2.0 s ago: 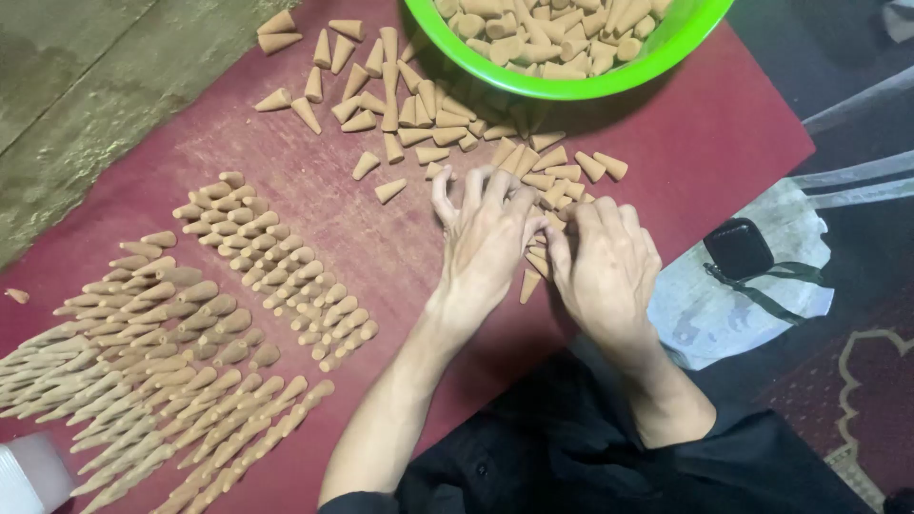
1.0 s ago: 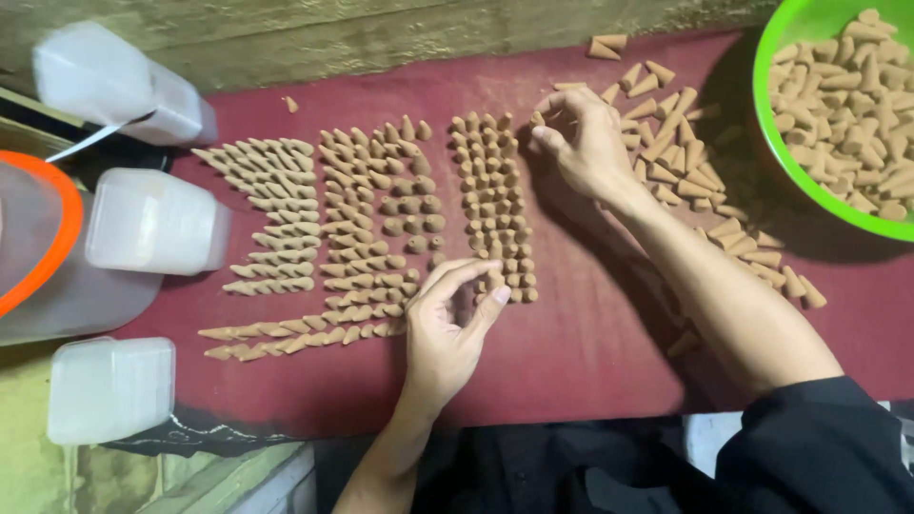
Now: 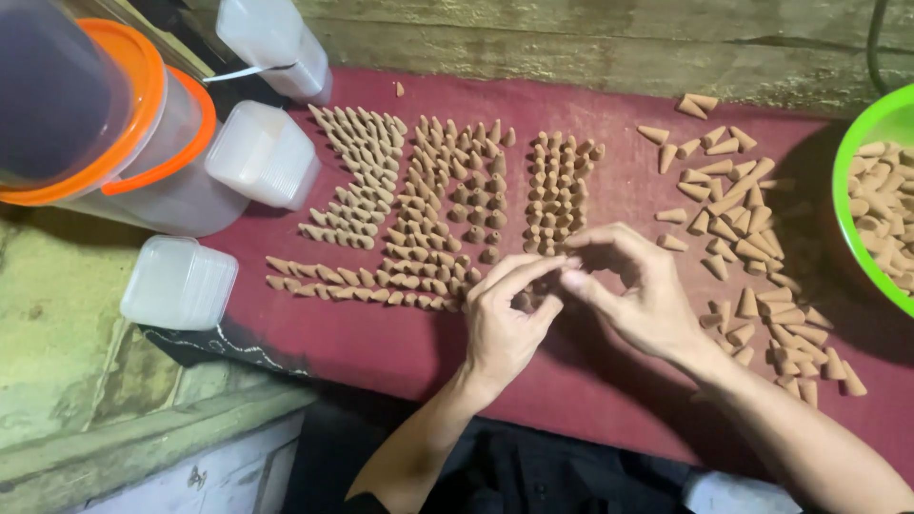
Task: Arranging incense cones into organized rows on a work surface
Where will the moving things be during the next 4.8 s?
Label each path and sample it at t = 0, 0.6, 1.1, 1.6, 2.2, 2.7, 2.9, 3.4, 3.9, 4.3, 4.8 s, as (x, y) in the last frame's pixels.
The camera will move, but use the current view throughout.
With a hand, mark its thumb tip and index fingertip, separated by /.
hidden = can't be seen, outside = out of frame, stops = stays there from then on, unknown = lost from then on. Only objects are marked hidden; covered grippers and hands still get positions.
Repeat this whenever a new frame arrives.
tan incense cone: (570, 268) (627, 190) (601, 162) stops
tan incense cone: (524, 300) hidden hidden hidden (506, 308) stops
tan incense cone: hidden hidden hidden hidden hidden hidden hidden hidden hidden (806, 317) (769, 264)
left hand: (561, 282)/(563, 260) (620, 273)/(611, 252) (601, 306)/(598, 298) (595, 301)/(593, 295) (715, 312)/(702, 311) (708, 252)/(691, 271) (686, 244)/(680, 253) (721, 277)/(720, 233) (677, 256)/(687, 243) (713, 271)/(717, 259) (732, 289)/(739, 276)
right hand: (567, 277)/(571, 235) (618, 199)/(634, 177) (596, 169)/(604, 151) (603, 175)/(613, 148) (727, 238)/(742, 219) (748, 261)/(759, 250) (761, 278)/(772, 267) (769, 278)/(788, 265) (780, 292)/(792, 288) (792, 321)/(821, 309) (760, 283)/(773, 277)

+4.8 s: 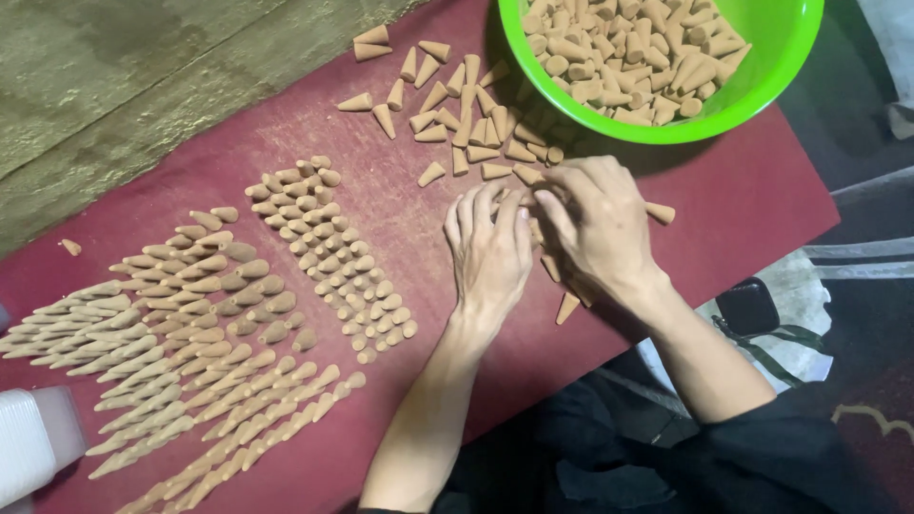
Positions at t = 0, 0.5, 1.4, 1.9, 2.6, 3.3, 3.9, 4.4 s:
tan incense cone: (530, 176) (504, 178) (336, 185) stops
tan incense cone: hidden hidden hidden hidden hidden hidden (474, 141) (411, 169)
left hand: (524, 212)/(521, 194) (498, 206)/(485, 167) (354, 244)/(333, 193) (349, 240)/(326, 192) (457, 203)/(439, 172) (474, 185)/(456, 167) (481, 200)/(457, 167) (439, 230)/(399, 174)
right hand: (538, 194)/(545, 180) (503, 191)/(497, 163) (355, 199)/(354, 183) (353, 194)/(353, 180) (489, 167)/(491, 149) (479, 143)/(477, 126) (478, 157)/(488, 130) (412, 184)/(401, 156)

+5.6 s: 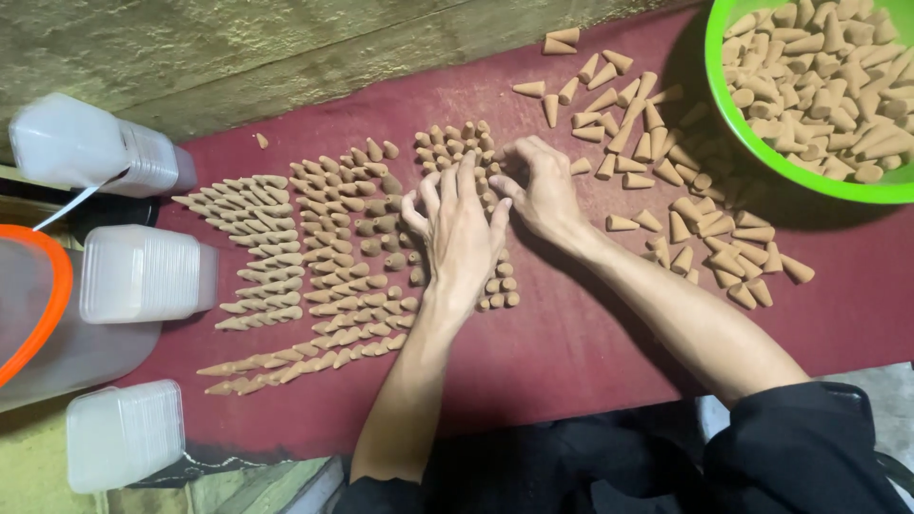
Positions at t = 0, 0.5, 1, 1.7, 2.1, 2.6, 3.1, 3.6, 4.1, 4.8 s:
left hand: (506, 207)/(472, 158) (506, 213)/(477, 159) (506, 215)/(475, 165) (527, 216)/(496, 159) (644, 235)/(633, 177) (708, 229)/(694, 184) (707, 201)/(698, 178) (690, 198)/(692, 185) (682, 202)/(687, 193) (709, 201)/(705, 188)
right hand: (492, 182)/(497, 162) (492, 183)/(500, 165) (495, 184)/(500, 165) (522, 189)/(529, 160) (682, 211)/(697, 191) (744, 233)/(756, 216) (715, 217)/(728, 203) (713, 218)/(730, 200) (702, 213)/(724, 205) (712, 215)/(738, 193)

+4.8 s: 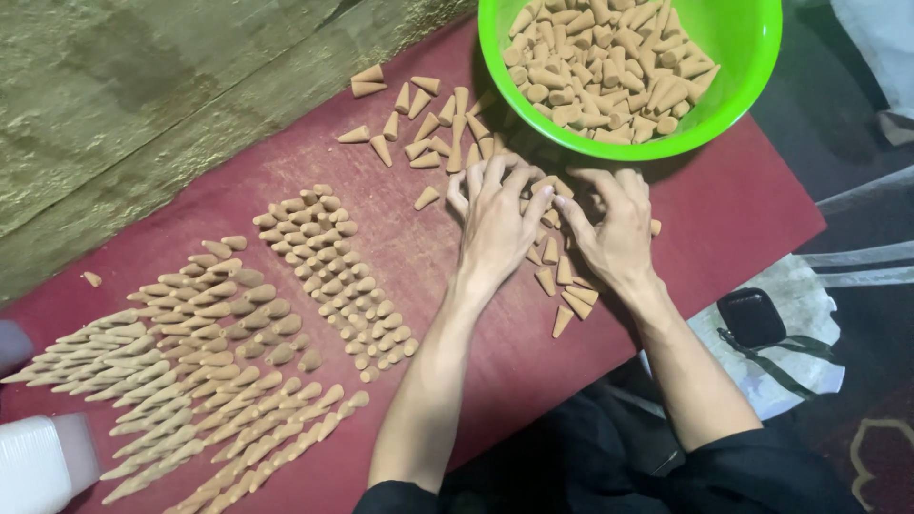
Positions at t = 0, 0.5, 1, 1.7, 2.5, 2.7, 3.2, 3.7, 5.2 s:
tan incense cone: (544, 186) (474, 195) (361, 239) (366, 245) (357, 259) stops
tan incense cone: hidden hidden hidden hidden hidden hidden hidden (617, 205) (603, 236)
left hand: (549, 191)/(543, 179) (479, 217)/(471, 192) (364, 282)/(350, 238) (361, 279)/(343, 243) (508, 261)/(501, 217) (549, 255)/(539, 212) (554, 229)/(547, 204) (542, 214)/(532, 207) (570, 238)/(566, 222)
right hand: (559, 201)/(573, 174) (468, 215)/(463, 188) (367, 246)/(360, 229) (366, 247)/(361, 234) (553, 215)/(557, 192) (589, 218)/(594, 198) (614, 213)/(620, 202) (626, 206)/(629, 200) (614, 238)/(611, 229)

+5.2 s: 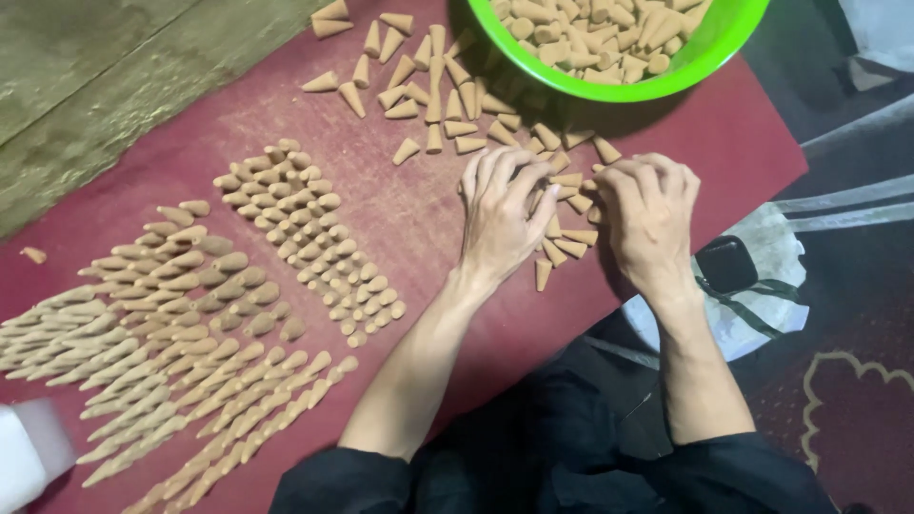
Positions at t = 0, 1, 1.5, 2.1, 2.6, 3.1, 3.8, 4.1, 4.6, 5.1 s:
tan incense cone: (591, 184) (345, 226) (347, 227) (346, 237) (345, 245) (345, 245) (345, 245) (345, 245) (345, 245) hidden
left hand: (557, 187)/(553, 171) (326, 267)/(330, 214) (328, 269)/(329, 215) (358, 259)/(353, 198) (520, 209)/(509, 179) (525, 204)/(513, 186) (531, 198)/(505, 155) (522, 196)/(499, 157) (495, 193)/(478, 144) (420, 243)/(412, 191)
right hand: (602, 186)/(599, 177) (346, 225)/(340, 207) (345, 222)/(341, 206) (380, 224)/(374, 196) (571, 204)/(582, 186) (592, 200)/(600, 190) (549, 171)/(551, 148) (514, 134)/(509, 119) (515, 141)/(508, 113) (402, 207)/(402, 184)

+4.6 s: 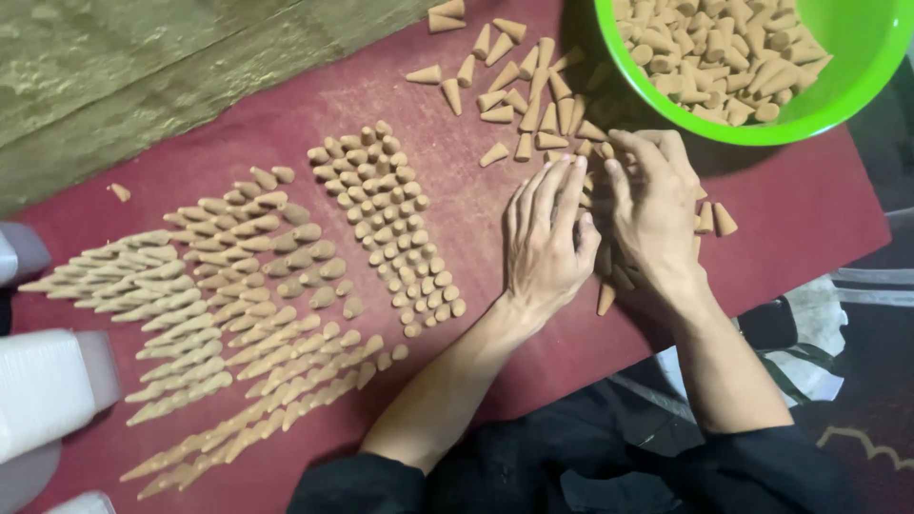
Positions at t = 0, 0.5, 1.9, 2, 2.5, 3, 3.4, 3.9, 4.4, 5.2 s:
tan incense cone: (607, 151) hidden (455, 225) (464, 215) (430, 213) stops
tan incense cone: hidden hidden hidden hidden (558, 142) (568, 162) (570, 157) (565, 161) (560, 167) (562, 169)
left hand: (586, 211)/(584, 161) (508, 247)/(519, 196) (444, 259)/(449, 218) (453, 252)/(461, 210) (570, 203)/(569, 154) (570, 169)/(566, 148) (577, 169)/(567, 149) (571, 174)/(565, 149) (569, 177)/(567, 155) (571, 180)/(567, 160)
right hand: (611, 164)/(612, 135) (496, 209)/(499, 187) (441, 224)/(441, 203) (461, 219)/(464, 194) (578, 176)/(582, 140) (582, 172)/(583, 169) (582, 170)/(585, 157) (590, 181)/(602, 165) (609, 154)/(611, 136) (609, 143)/(631, 147)

